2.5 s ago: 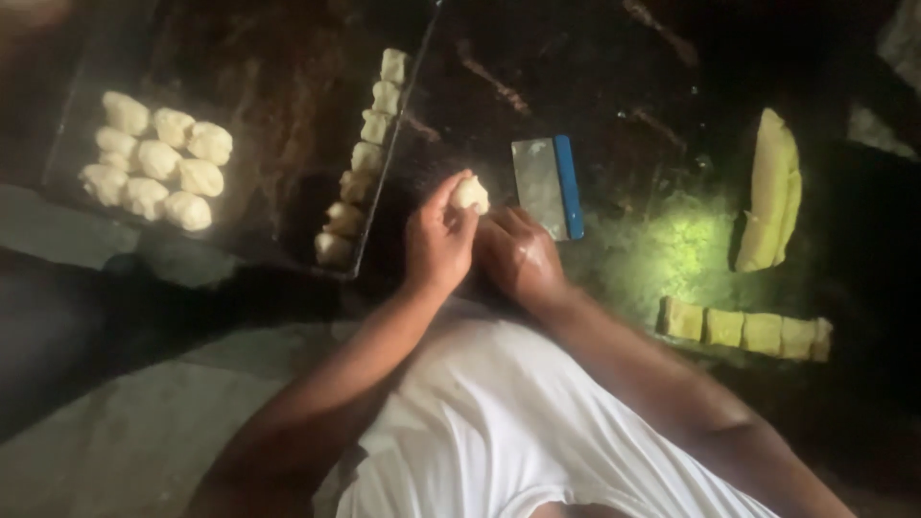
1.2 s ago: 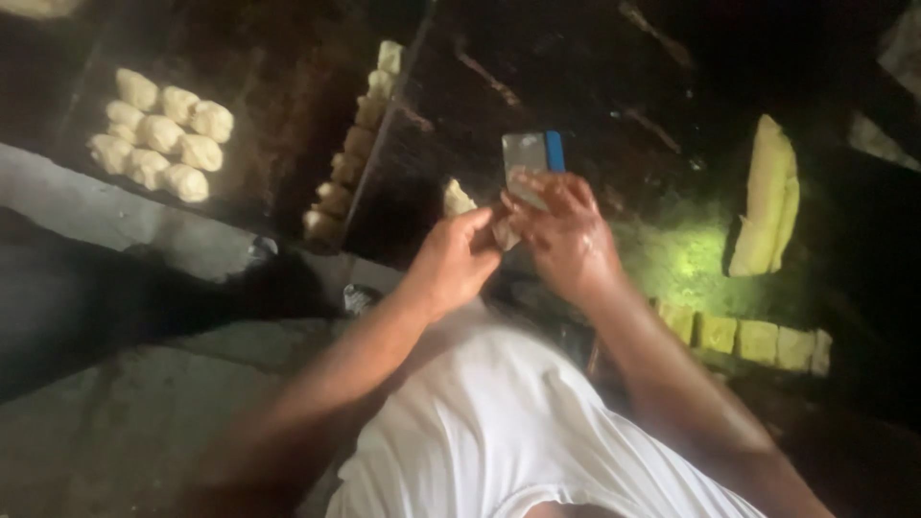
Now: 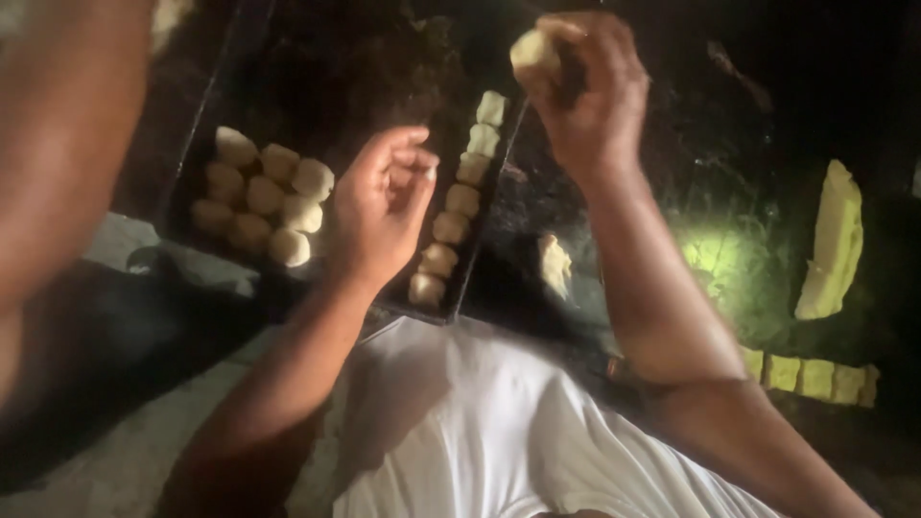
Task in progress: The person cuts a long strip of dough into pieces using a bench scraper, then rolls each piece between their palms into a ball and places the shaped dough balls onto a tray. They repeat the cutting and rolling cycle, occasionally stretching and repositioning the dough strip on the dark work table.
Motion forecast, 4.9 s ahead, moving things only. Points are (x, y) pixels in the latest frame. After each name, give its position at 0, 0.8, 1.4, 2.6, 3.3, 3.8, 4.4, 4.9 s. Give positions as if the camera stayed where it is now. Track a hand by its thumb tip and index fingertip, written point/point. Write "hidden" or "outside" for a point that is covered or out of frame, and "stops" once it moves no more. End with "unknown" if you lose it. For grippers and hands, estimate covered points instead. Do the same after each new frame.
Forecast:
dough piece: (750, 364) (750, 364) (750, 364) (575, 291) (606, 295) (595, 288) (569, 190) (572, 33)
left hand: (428, 173)/(423, 132) (530, 62)/(539, 51) (528, 48)/(528, 12) (605, 287)/(621, 280) (642, 311)/(646, 299) (623, 297)/(613, 292) (504, 257)/(504, 211) (424, 238)/(420, 200)
right hand: (519, 64)/(544, 28) (702, 267)/(697, 254) (837, 339)/(834, 326) (616, 317)/(625, 290) (657, 285)/(670, 275) (637, 296)/(656, 293) (591, 180)/(589, 175) (588, 38)/(593, 18)

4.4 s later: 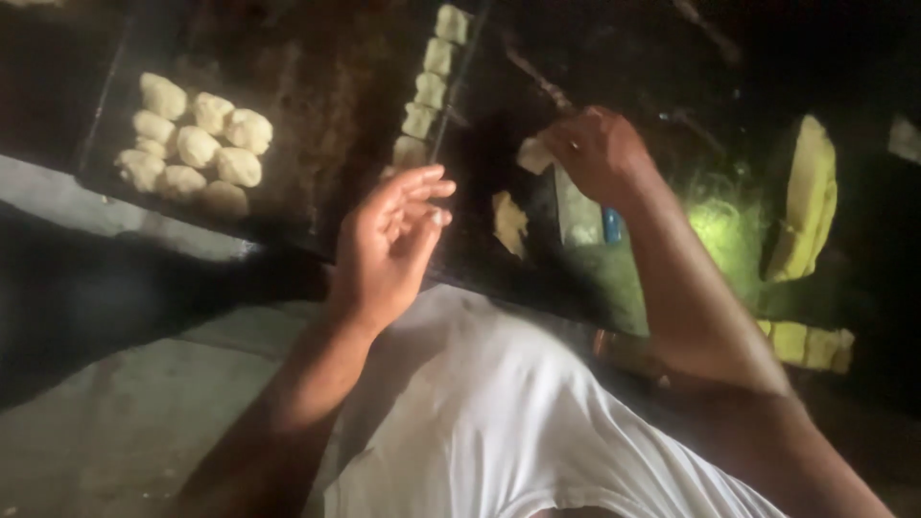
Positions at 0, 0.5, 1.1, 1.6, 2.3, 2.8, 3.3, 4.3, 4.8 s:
dough piece: (537, 154) outside hidden hidden hidden hidden hidden hidden hidden
dough piece: (766, 338) (766, 338) (766, 338) (766, 338) (766, 338) (624, 316) (587, 263) (471, 183) (494, 182)
left hand: (440, 218)/(439, 170) (352, 199)/(346, 159) (353, 195)/(350, 169) (441, 209)/(450, 175) (624, 253)/(637, 236) (648, 317)/(667, 261) (595, 246)/(597, 232) (493, 195)/(496, 177) (502, 192)/(507, 172)
right hand: (547, 140)/(548, 136) outside outside (627, 179)/(638, 135) (781, 340)/(818, 308) (665, 309)/(662, 286) (616, 271)/(631, 261) (551, 235)/(544, 217) (505, 246)/(501, 231)

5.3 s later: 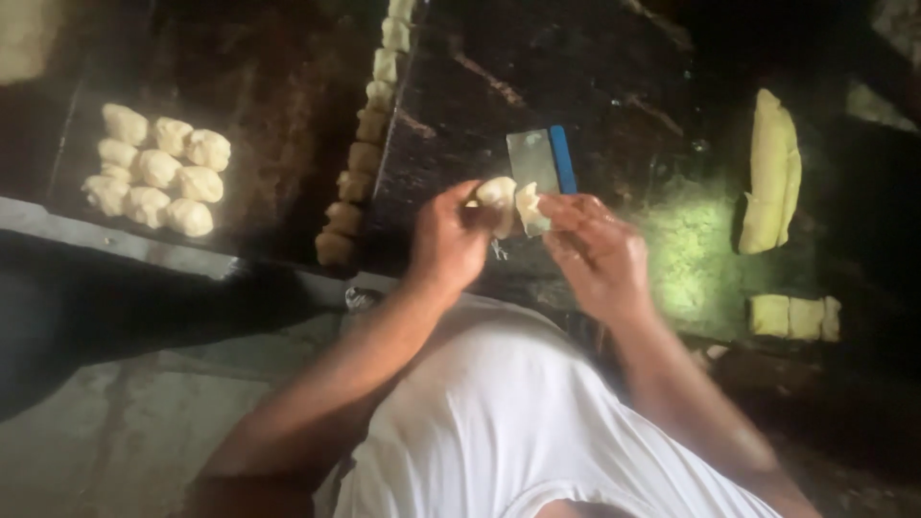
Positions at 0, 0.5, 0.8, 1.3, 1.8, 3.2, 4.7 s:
dough piece: (497, 199) (554, 235) (565, 269) (552, 266) (315, 241) (236, 249) (236, 249)
dough piece: (770, 315) (770, 315) (770, 315) (770, 315) (770, 315) (770, 315) (533, 288)
left hand: (506, 208)/(504, 196) (556, 243)/(570, 216) (566, 269)/(552, 210) (361, 200)/(346, 144) (127, 226)/(102, 197) (259, 217)/(264, 187) (607, 317)/(593, 286)
right hand: (550, 236)/(541, 205) (581, 276)/(582, 276) (583, 269)/(585, 231) (548, 264)/(552, 252) (297, 236)/(291, 222) (702, 285)/(695, 275) (595, 283)/(597, 254)

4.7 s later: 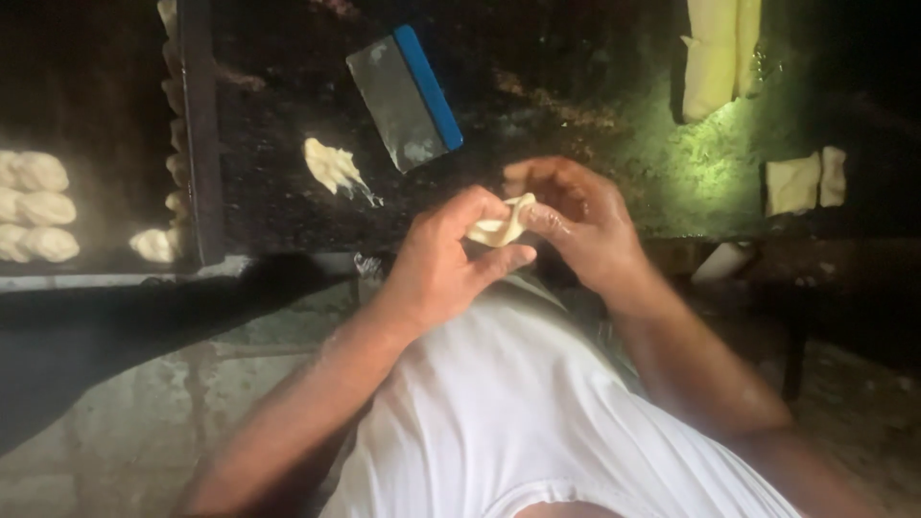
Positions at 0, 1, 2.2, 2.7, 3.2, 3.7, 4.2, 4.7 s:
dough piece: (501, 222) (513, 219) (494, 201) (456, 193) (161, 280) (121, 295) (139, 263) (139, 263)
left hand: (529, 250)/(509, 219) (517, 248)/(484, 187) (336, 238)/(320, 171) outside outside (38, 316)/(52, 315) (67, 270)/(74, 251) (84, 253)/(72, 257)
right hand: (523, 211)/(519, 177) (523, 212)/(524, 198) (497, 197)/(484, 187) (412, 200)/(417, 184) (112, 285)/(113, 274) (169, 203)/(145, 184) (400, 186)/(401, 184) (536, 196)/(533, 179)

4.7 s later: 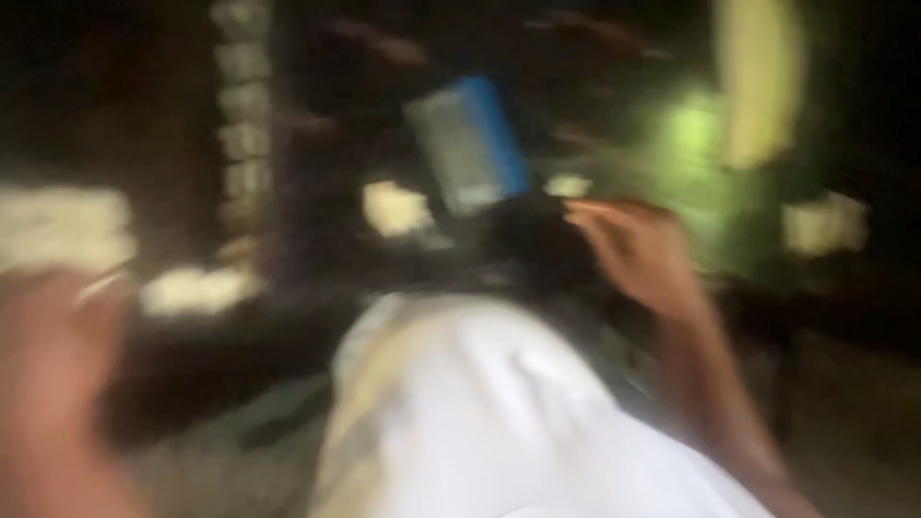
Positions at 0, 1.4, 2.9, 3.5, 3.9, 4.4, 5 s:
dough piece: (810, 226) (512, 250) (458, 228) (383, 225) (249, 258) (185, 302) (129, 327)
left hand: (120, 287)/(103, 292) (534, 238)/(533, 207) (449, 267)/(433, 260) (328, 273)/(331, 266) (121, 374)/(55, 346) outside (139, 362)/(106, 360)
right hand: (581, 222)/(576, 207) (558, 267)/(560, 254) (444, 228)/(449, 209) (346, 252)/(309, 242) (195, 291)/(197, 277) (136, 333)/(144, 314) (186, 318)/(172, 307)

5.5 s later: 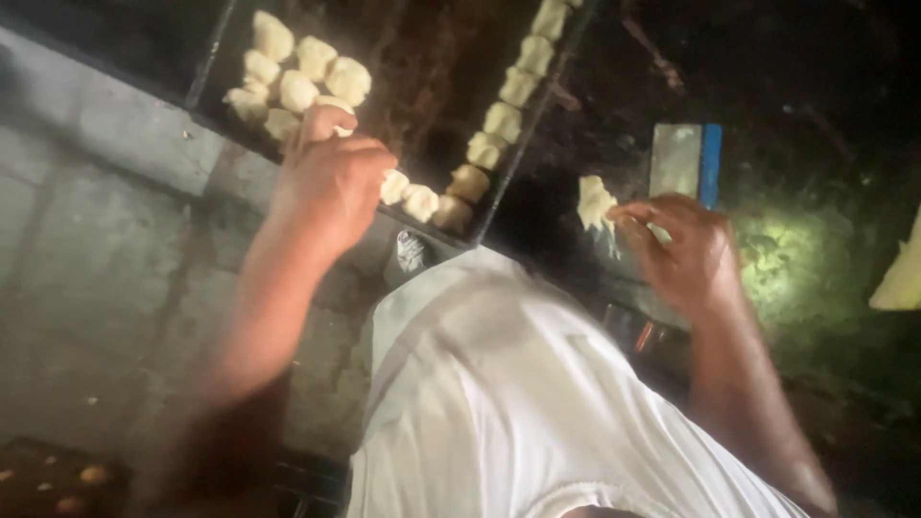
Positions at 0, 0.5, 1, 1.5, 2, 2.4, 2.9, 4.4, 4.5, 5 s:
narrow dough end piece: outside outside outside (816, 260) (677, 205) (777, 291) outside stops
small dough scrap: (756, 264) (756, 264) (756, 264) (775, 262) (657, 217) (761, 291) outside stops
soft smeared dough lump: (594, 201) (594, 201) (594, 201) (594, 201) (637, 219) (746, 292) outside stops
long thick dough strip: (902, 270) (902, 270) (902, 270) (902, 270) (902, 270) (902, 270) outside (822, 328) (822, 328) (802, 316)
left hand: (378, 169)/(391, 160) (426, 185)/(438, 166) (567, 193)/(591, 180) (634, 209)/(649, 187) (526, 212)/(528, 195) (516, 201)/(523, 178) (595, 212)/(602, 189) (817, 306)/(806, 301) (822, 324)/(806, 292) (806, 320)/(803, 297)
right hand: (627, 220)/(620, 209) (821, 330)/(820, 312) outside (801, 279)/(826, 256) (655, 233)/(678, 200) (848, 304)/(777, 265) outside outside outside outside

